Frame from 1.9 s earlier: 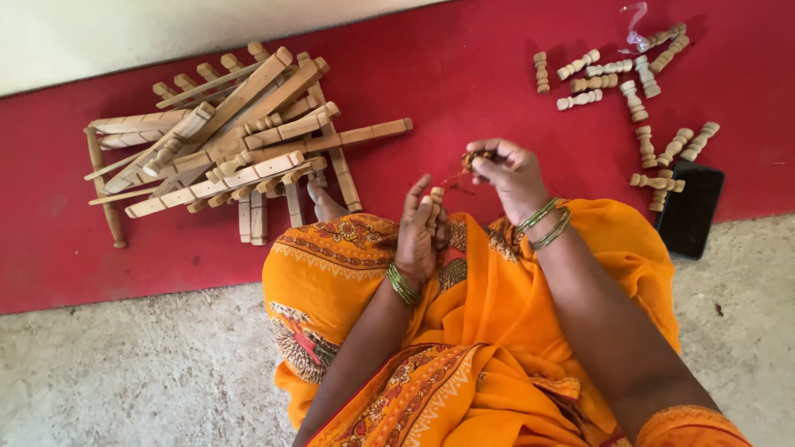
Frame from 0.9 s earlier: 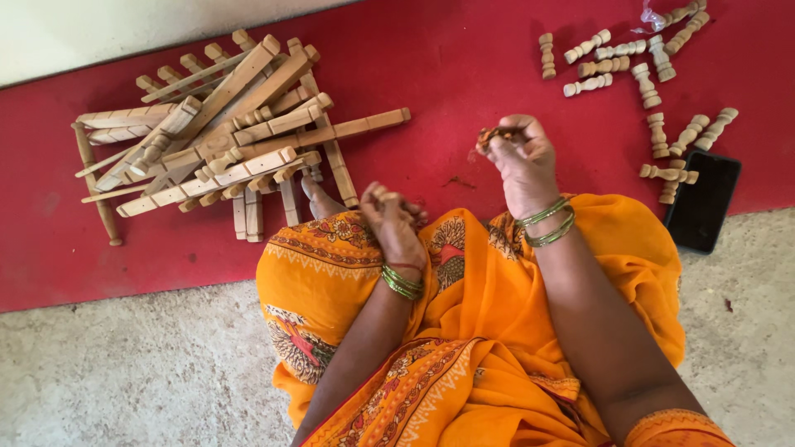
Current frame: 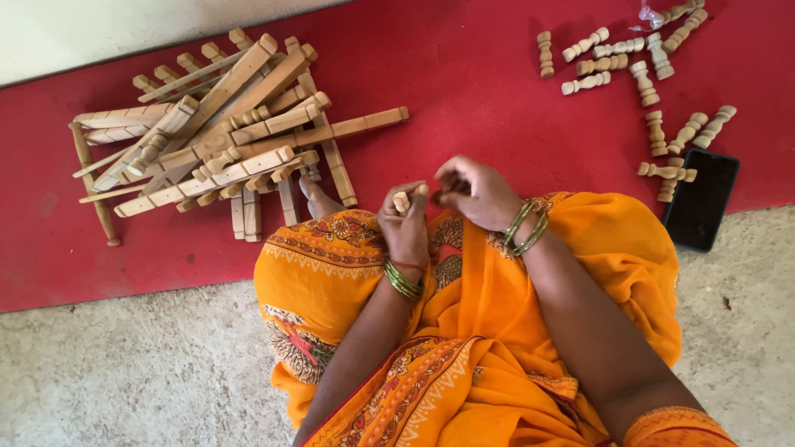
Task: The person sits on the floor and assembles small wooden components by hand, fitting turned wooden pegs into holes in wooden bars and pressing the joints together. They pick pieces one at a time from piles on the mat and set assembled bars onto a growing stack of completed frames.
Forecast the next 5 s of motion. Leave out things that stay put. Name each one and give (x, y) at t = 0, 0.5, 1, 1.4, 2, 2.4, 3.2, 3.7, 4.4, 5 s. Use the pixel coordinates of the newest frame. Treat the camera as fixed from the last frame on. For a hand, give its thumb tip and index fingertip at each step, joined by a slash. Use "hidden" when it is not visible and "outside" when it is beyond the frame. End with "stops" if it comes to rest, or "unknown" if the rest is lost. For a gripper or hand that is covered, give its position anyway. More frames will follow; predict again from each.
small turned wooden peg: (401, 202) (429, 206) (418, 213) (415, 206) (422, 207) (426, 209) (424, 194) (355, 178) (239, 151) (365, 132)
small reddish-brown cloth wad: (447, 191) (454, 175) (443, 185) (431, 203) (449, 182) (442, 182) (466, 151) (443, 184) (455, 163) (458, 166)
left hand: (423, 188)/(423, 186) (445, 197)/(446, 199) (409, 187)/(417, 190) (391, 182)/(429, 185) (389, 184)/(428, 185) (392, 184)/(431, 188) (433, 184)/(429, 163) (442, 193)/(443, 181) (253, 131)/(252, 135) (358, 113)/(336, 112)
right hand: (442, 196)/(440, 180) (446, 179)/(450, 166) (443, 191)/(444, 175) (424, 205)/(423, 201) (432, 194)/(433, 185) (432, 191)/(431, 183) (463, 152)/(468, 145) (436, 186)/(438, 171) (453, 165)/(463, 146) (454, 169)/(461, 151)

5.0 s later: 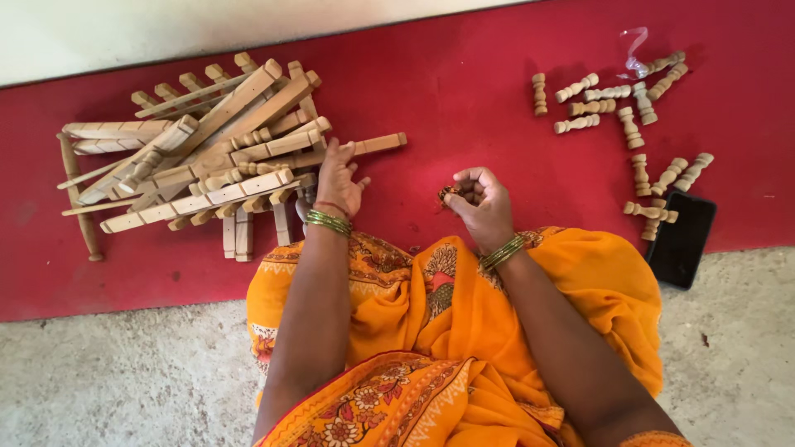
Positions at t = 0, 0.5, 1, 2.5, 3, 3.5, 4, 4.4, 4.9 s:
small turned wooden peg: (258, 168) (258, 168) (258, 168) (258, 168) (258, 168) (258, 168) (258, 168) (378, 139) (241, 143)
small reddish-brown cloth wad: (451, 192) (508, 175) (435, 205) (509, 191) (571, 158) (570, 137) (493, 160) (485, 172) (480, 175)
long grooved wooden bar: (313, 158) (403, 186) (424, 204) (494, 178) (527, 189) (515, 176) (494, 177) (484, 181) (484, 177)
left hand: (355, 136)/(333, 133) (415, 191)/(424, 176) (424, 209)/(435, 194) (472, 205)/(487, 173) (499, 216)/(517, 184) (494, 206)/(502, 170) (456, 171)/(444, 178) (400, 165)/(386, 131) (259, 127)/(240, 128)
right hand: (447, 195)/(455, 178) (505, 164)/(517, 154) (430, 207)/(430, 200) (491, 174)/(496, 174) (546, 139)/(549, 135) (570, 112)/(577, 118) (495, 160)/(498, 158) (486, 170)/(489, 166) (480, 166)/(482, 161)

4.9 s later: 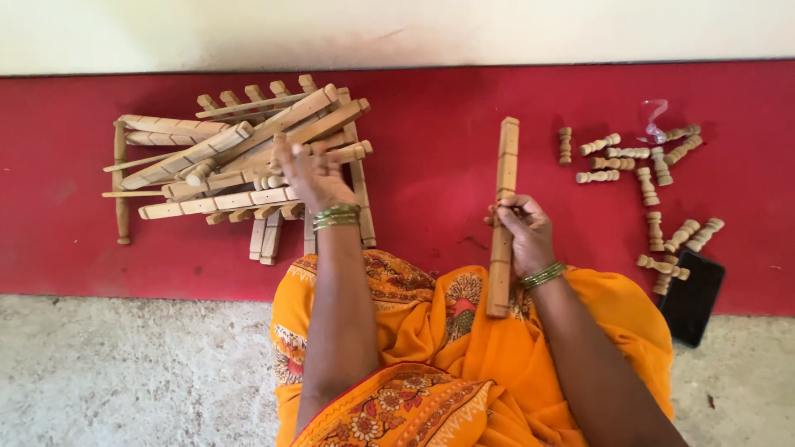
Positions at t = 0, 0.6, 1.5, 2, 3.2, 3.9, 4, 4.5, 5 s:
small turned wooden peg: (278, 154) (320, 146) stops
small reddish-brown cloth wad: (499, 214) (478, 223) (477, 193) (469, 191) (498, 195) (502, 199) (506, 202) (474, 179) (445, 168)
long grooved wooden bar: (503, 216) (457, 188) (413, 170) (410, 169) (419, 166) (412, 163) (414, 162) (421, 163) (423, 164)
left hand: (300, 142)/(281, 140) (429, 150)/(432, 110) (362, 136)/(379, 134) (386, 139)/(407, 133) (394, 135)/(415, 130) (389, 131)/(410, 128) (392, 130)/(411, 123) (401, 131)/(423, 122) (407, 137)/(431, 125)
right hand: (500, 205)/(503, 201) (477, 232)/(477, 233) (473, 188)/(470, 179) (465, 178)/(456, 180) (496, 180)/(489, 177) (500, 195)/(497, 192) (503, 194)/(500, 188) (472, 171)/(464, 167) (456, 175)/(450, 168)

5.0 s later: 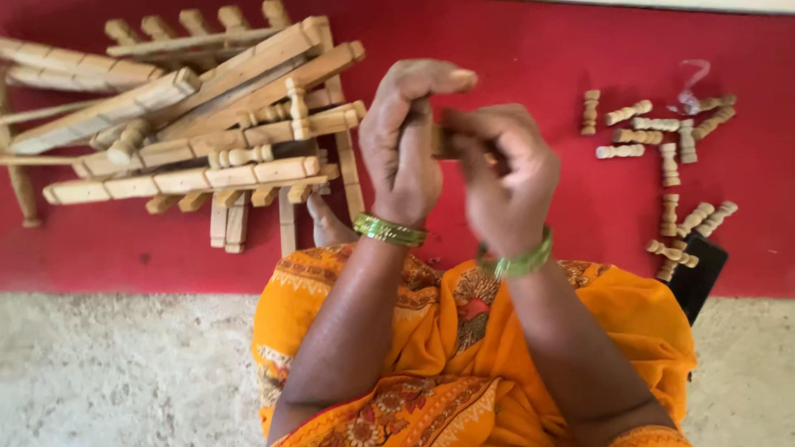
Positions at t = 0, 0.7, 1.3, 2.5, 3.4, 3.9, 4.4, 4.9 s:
small reddish-brown cloth wad: (457, 140) (510, 156) (469, 154) (508, 163) (508, 150) (458, 111) (495, 164) (471, 135)
long grooved wooden bar: (437, 142) (449, 140) hidden (449, 132) (465, 140) (460, 142) (454, 144) (446, 142)
left hand: (416, 102)/(453, 92) (412, 89)/(427, 63) (418, 84)/(442, 65) (424, 86)/(442, 64) (450, 85)/(476, 80) (427, 87)/(453, 57) (421, 85)/(453, 50) (414, 85)/(446, 59)
right hand: (470, 150)/(464, 142) (513, 147)/(514, 139) (451, 147)/(450, 136) (508, 150)/(506, 145) (511, 140)/(518, 129) (463, 131)/(468, 115) (494, 154)/(493, 148) (472, 136)/(471, 123)

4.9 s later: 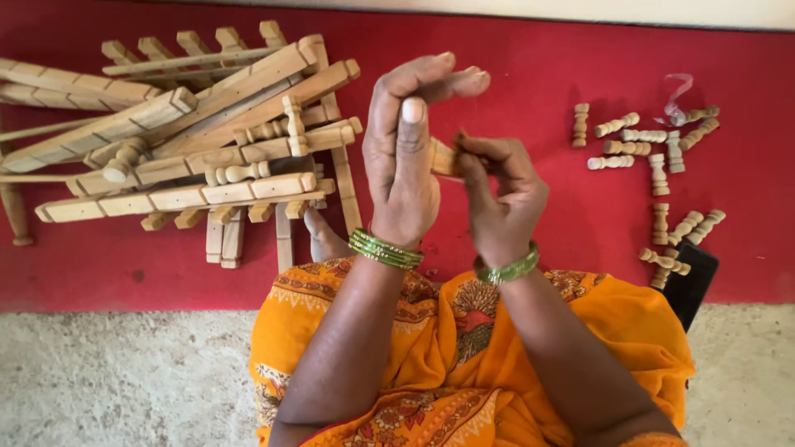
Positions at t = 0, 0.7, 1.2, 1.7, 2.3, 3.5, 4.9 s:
small reddish-brown cloth wad: (465, 149) (499, 149) (485, 165) (488, 156) (483, 159) (475, 168) (506, 184)
long grooved wooden bar: (441, 158) (459, 147) (451, 158) (460, 134) (467, 150) (446, 146) (497, 149)
left hand: (409, 104)/(440, 78) (444, 114)/(477, 86) (431, 113)/(471, 117) (476, 139)/(485, 97) (472, 169)/(478, 135) (454, 167)/(458, 148) (471, 183)/(468, 172)
right hand: (465, 150)/(465, 137) (498, 148)/(505, 137) (474, 154)/(472, 148) (488, 157)/(490, 144) (486, 159)/(485, 146) (469, 164)/(468, 158) (502, 184)/(502, 171)

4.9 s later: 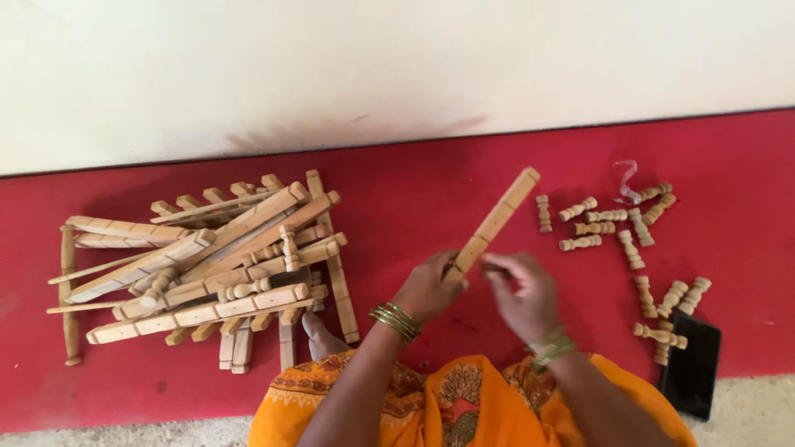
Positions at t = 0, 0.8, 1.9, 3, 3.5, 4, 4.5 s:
small reddish-brown cloth wad: (494, 269) (462, 269) (453, 444) (512, 224) (420, 346) (433, 361) (553, 234)
long grooved wooden bar: (482, 238) (473, 234) (465, 280) (477, 310) (410, 277) (402, 281) (481, 307)
left hand: (462, 272)/(460, 261) (456, 278)/(455, 254) (445, 302)/(463, 277) (454, 329)/(472, 307) (398, 290)/(412, 278) (392, 296)/(406, 279) (446, 334)/(468, 311)
right hand: (491, 270)/(489, 258) (463, 268)/(464, 265) (450, 445)/(449, 437) (499, 211)/(494, 214) (406, 357)/(404, 354) (425, 375)/(418, 367) (544, 227)/(546, 223)

